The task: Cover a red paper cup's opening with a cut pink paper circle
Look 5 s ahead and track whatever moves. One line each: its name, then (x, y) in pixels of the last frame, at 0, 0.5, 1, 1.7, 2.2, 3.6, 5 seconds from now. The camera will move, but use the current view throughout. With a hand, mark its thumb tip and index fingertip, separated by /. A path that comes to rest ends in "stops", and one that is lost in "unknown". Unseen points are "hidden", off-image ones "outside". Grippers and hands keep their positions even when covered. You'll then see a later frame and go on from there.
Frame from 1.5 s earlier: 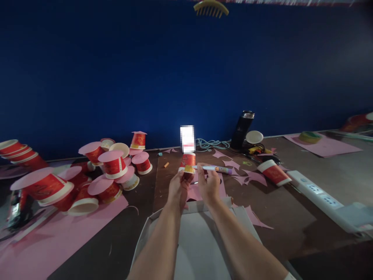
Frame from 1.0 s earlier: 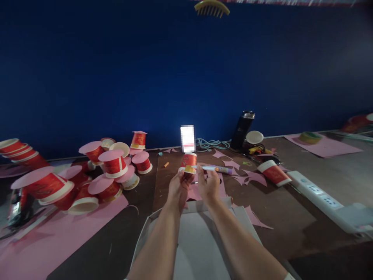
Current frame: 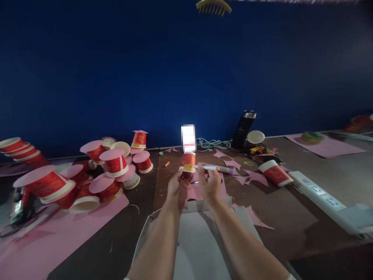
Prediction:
red paper cup: (189, 163) (191, 163) (190, 163) (191, 161) (197, 160) (186, 161) (187, 161)
left hand: (182, 170)/(184, 168) (184, 170)/(185, 169) (183, 170)/(184, 169) (180, 169)/(182, 168) (199, 173)/(200, 168) (187, 168)/(188, 168) (185, 168)/(185, 167)

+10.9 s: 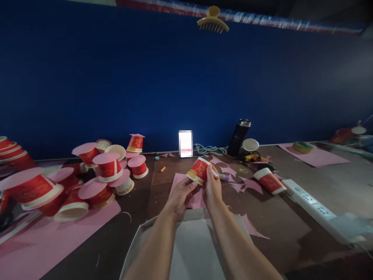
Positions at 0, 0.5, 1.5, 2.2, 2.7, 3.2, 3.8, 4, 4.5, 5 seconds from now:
red paper cup: (199, 170) (194, 173) (183, 176) stops
white marker with orange end: (214, 173) (213, 174) (203, 175) stops
left hand: (197, 181)/(200, 176) (185, 173)/(191, 170) (177, 174)/(180, 172) stops
right hand: (210, 165)/(208, 163) (208, 165)/(206, 162) (194, 175)/(194, 170) (194, 175)/(190, 170) stops

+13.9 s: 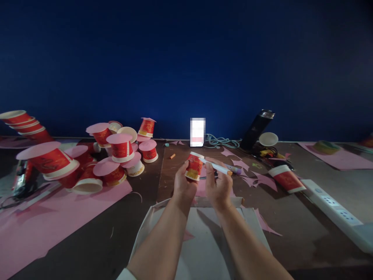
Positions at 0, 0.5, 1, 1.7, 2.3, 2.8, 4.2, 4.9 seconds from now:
left hand: (189, 162)/(189, 161) (189, 162)/(188, 161) (189, 162)/(189, 161) (188, 161)/(188, 160) (187, 161)/(187, 161) (189, 160)/(191, 159) (197, 163)/(195, 159) (199, 163)/(196, 159)

